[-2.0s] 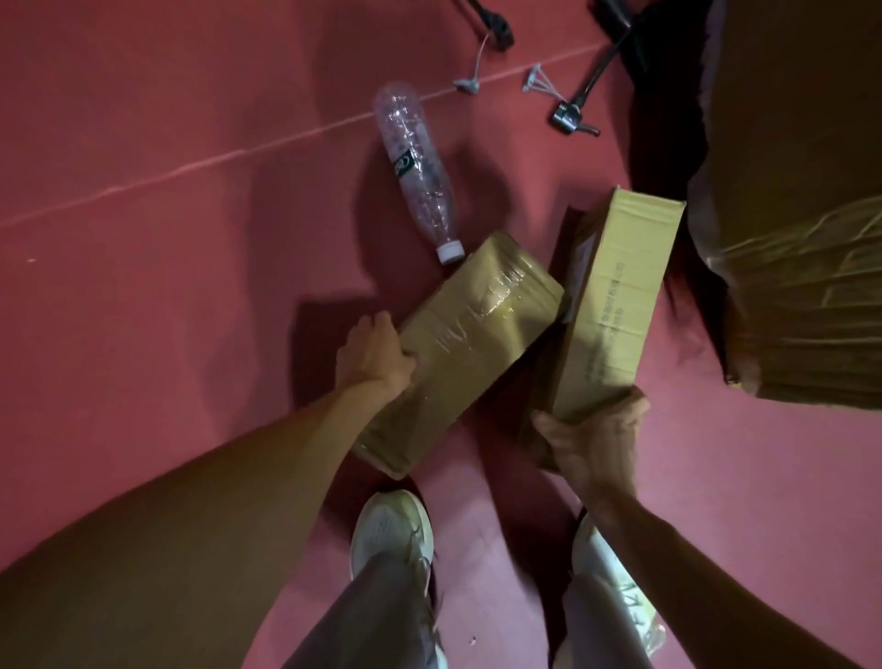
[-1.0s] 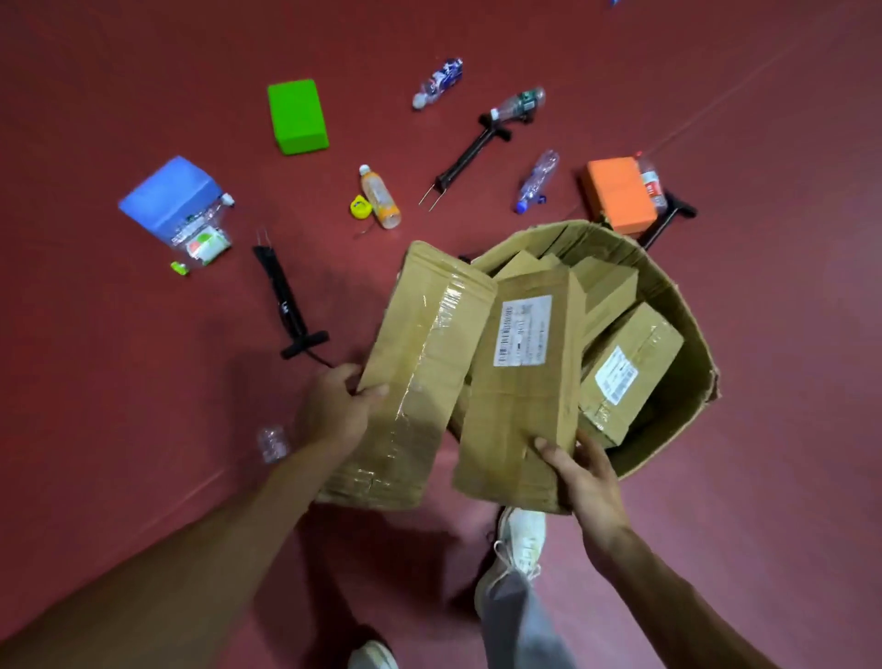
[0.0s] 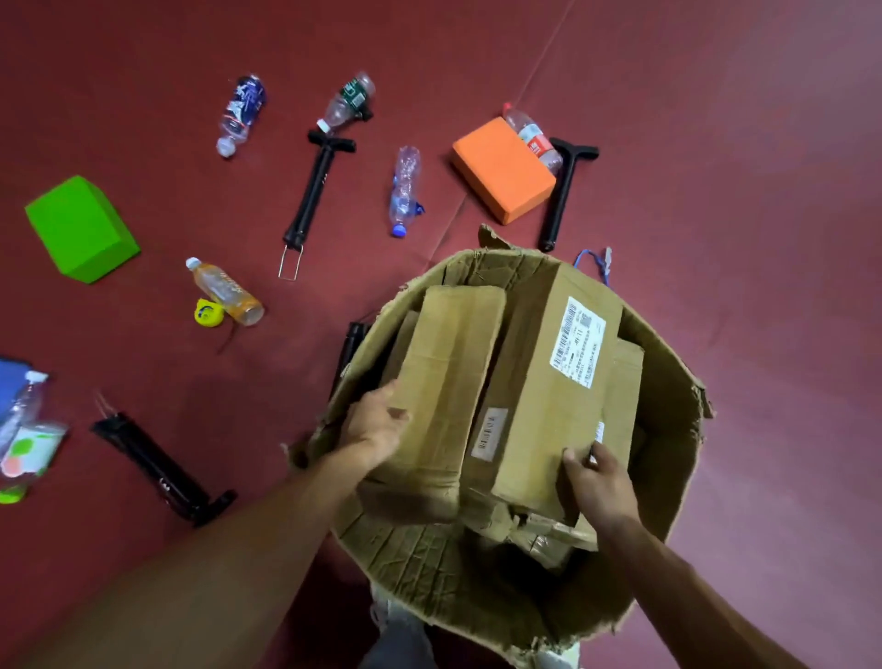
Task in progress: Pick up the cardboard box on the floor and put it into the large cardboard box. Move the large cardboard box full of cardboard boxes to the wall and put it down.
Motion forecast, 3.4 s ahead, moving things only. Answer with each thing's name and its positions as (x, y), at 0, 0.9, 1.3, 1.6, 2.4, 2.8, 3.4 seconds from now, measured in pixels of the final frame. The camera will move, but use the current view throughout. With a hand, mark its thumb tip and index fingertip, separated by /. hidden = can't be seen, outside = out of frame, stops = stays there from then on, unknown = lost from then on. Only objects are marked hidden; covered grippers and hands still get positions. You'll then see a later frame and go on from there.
taped brown cardboard box: (438, 397) (405, 359) stops
large worn cardboard box: (510, 448) (510, 448) (508, 449) (514, 451) outside hidden hidden
left hand: (407, 416)/(402, 385) (339, 385)/(323, 374) (348, 364)/(347, 369) (357, 348)/(359, 369) outside unknown
right hand: (564, 446)/(561, 447) (661, 478)/(678, 497) (677, 490)/(671, 498) (688, 490)/(673, 501) outside/(811, 336) unknown

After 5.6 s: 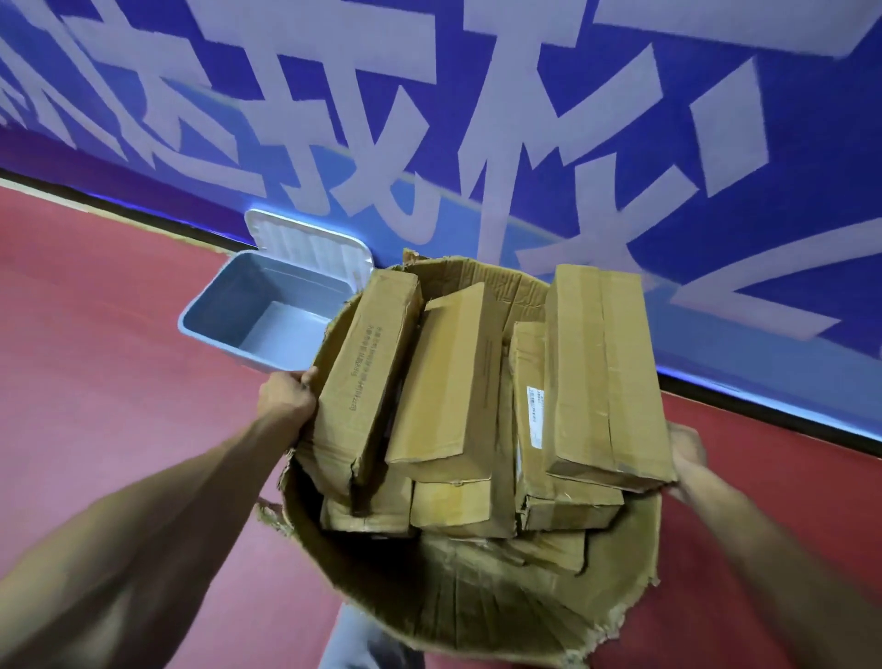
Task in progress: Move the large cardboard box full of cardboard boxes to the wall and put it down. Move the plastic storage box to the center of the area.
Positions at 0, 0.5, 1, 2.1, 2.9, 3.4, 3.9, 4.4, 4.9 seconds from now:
large worn cardboard box: (475, 462) (455, 419) (443, 396) (458, 388) stops
blue-gray plastic storage box: (269, 314) (269, 314) (269, 314) (269, 314) (269, 314) (273, 310) (307, 334) (257, 308) (102, 272)

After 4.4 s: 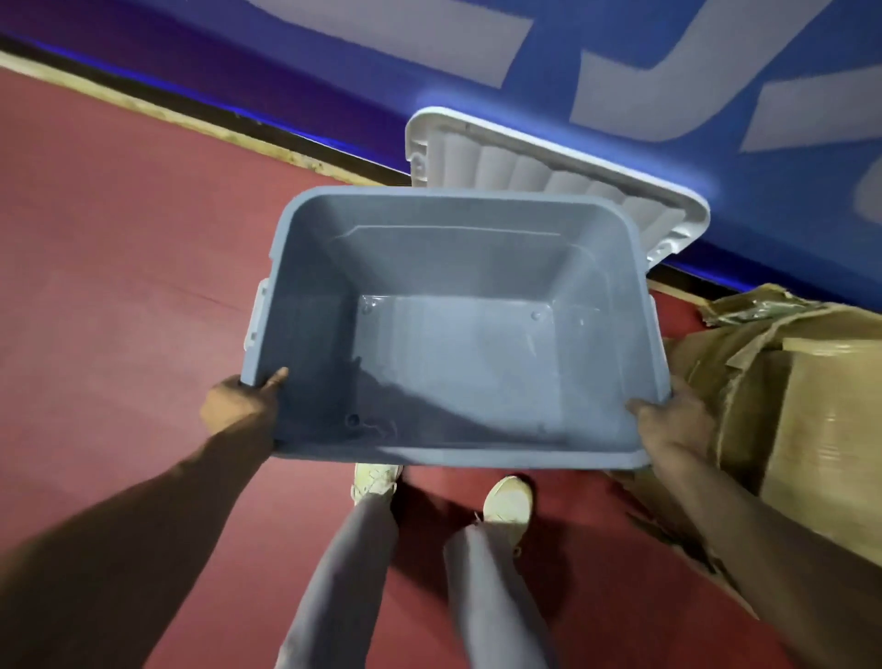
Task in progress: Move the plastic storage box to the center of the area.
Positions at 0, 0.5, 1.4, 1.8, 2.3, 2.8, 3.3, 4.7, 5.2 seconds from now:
blue-gray plastic storage box: (458, 328) (260, 361) outside hidden outside hidden hidden outside outside
left hand: (288, 369)/(266, 390) outside unknown
right hand: (629, 399)/(648, 382) (524, 380)/(550, 339) unknown

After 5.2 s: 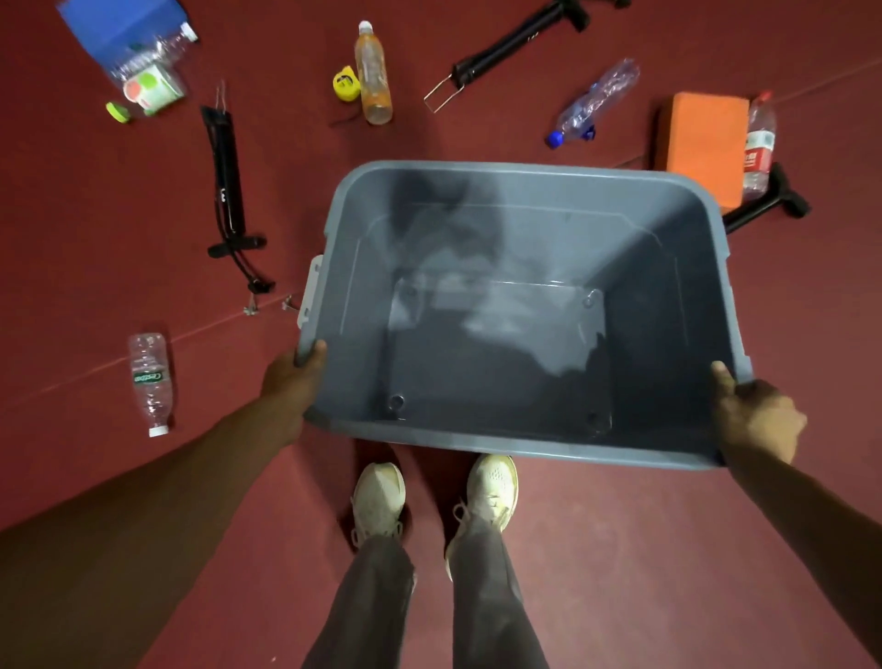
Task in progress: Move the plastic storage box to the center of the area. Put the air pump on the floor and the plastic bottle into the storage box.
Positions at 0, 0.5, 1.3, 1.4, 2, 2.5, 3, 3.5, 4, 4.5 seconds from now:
blue-gray plastic storage box: (521, 314) (504, 337) (586, 345) stops
clear water bottle with green label: (150, 382) (150, 382) (150, 382) (150, 382) (150, 382) (150, 382) (89, 298) (71, 165) (126, 139) (87, 21)
black air pump with white logo: (227, 179) (227, 179) (227, 179) (227, 179) (227, 179) (227, 179) (227, 179) (227, 179) (226, 179) (209, 51)
left hand: (321, 339)/(317, 349) (363, 370)/(355, 383) outside outside outside (136, 355)/(127, 370) (90, 283)/(93, 294) (73, 144)/(79, 160) (128, 117)/(134, 138) outside/(111, 22)
right hand: (715, 359)/(730, 403) (658, 390)/(694, 388) (166, 364)/(209, 353) (77, 381)/(122, 372) (31, 287)/(46, 290) (160, 327)/(178, 326) (145, 278)/(160, 276) (172, 196)/(195, 195) (210, 201)/(234, 196) (163, 86)/(183, 78)

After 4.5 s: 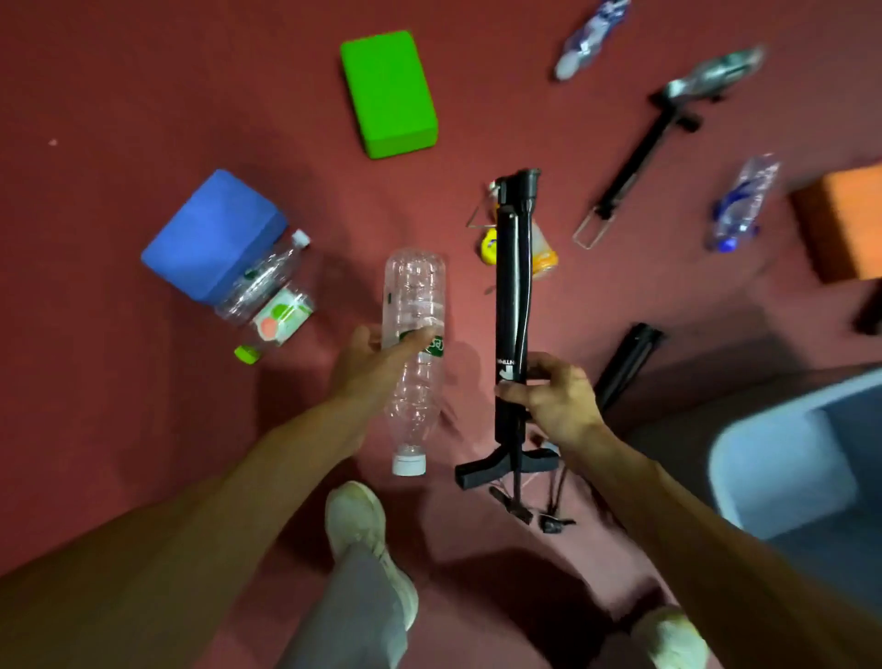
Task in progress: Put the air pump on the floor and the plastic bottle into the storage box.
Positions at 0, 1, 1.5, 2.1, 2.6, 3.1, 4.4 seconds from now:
clear water bottle with green label: (413, 356) (759, 472) (742, 478) stops
black air pump with white logo: (513, 324) (820, 525) (769, 515) stops
black air pump: (623, 370) (623, 370) (623, 370) (623, 370) (598, 391) (602, 363) (638, 264)
plastic bottle with orange label: (539, 250) (539, 250) (539, 250) (539, 250) (539, 250) (517, 238) (604, 208)
left hand: (439, 327)/(410, 336) (807, 490)/(760, 457) (781, 472)/(747, 434) (638, 407)/(650, 398) (536, 355)/(539, 349) (530, 283)/(536, 248) (589, 252)/(564, 206)
right hand: (495, 389)/(502, 367) (823, 528)/(817, 538) (853, 550)/(858, 548) (768, 505)/(780, 486) (593, 420)/(604, 424) (599, 358)/(615, 364) (623, 283)/(637, 278)

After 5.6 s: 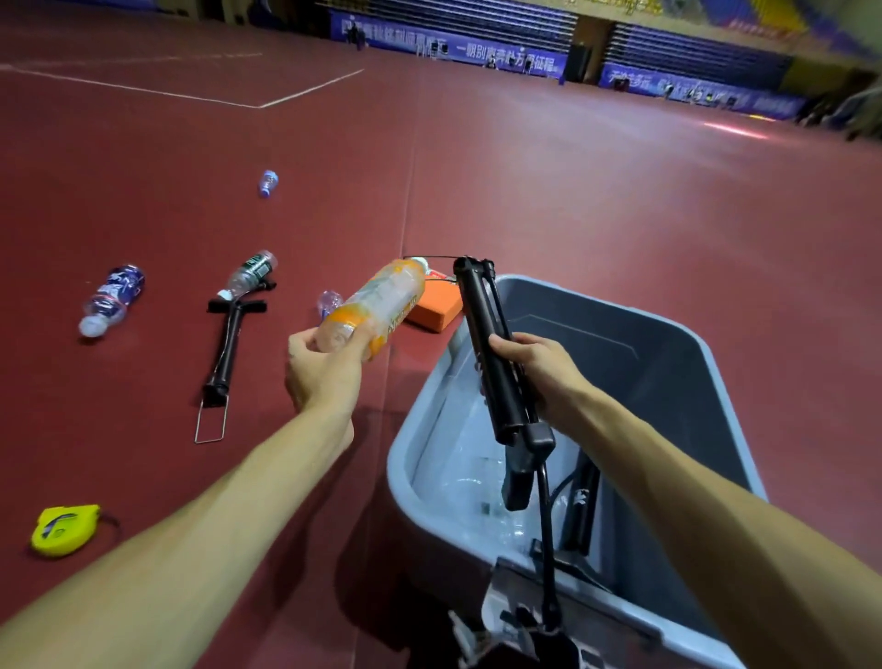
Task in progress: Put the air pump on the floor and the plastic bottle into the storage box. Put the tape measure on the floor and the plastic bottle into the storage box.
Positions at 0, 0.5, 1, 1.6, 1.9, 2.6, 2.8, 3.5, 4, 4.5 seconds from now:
black air pump: (496, 361) (521, 329) (544, 368) (477, 440) (477, 440) (477, 440) hidden hidden hidden hidden
plastic bottle with orange label: (373, 308) (335, 286) (413, 299) (436, 321) (454, 309) (487, 457) hidden hidden hidden hidden
yellow tape measure: (65, 530) (65, 530) (65, 530) (65, 530) (65, 530) (65, 530) (65, 530) (65, 530) outside outside
left hand: (374, 321)/(333, 328) (322, 329)/(298, 334) (386, 341)/(366, 330) (429, 357)/(396, 332) (437, 373)/(409, 335) (278, 411)/(282, 403) (187, 442)/(194, 432) outside outside outside
right hand: (485, 343)/(483, 351) (514, 309)/(516, 321) (538, 353)/(543, 363) (482, 306)/(462, 331) (450, 300)/(453, 306) (455, 343)/(471, 321) (270, 327)/(285, 312) (9, 582)/(34, 502) outside outside

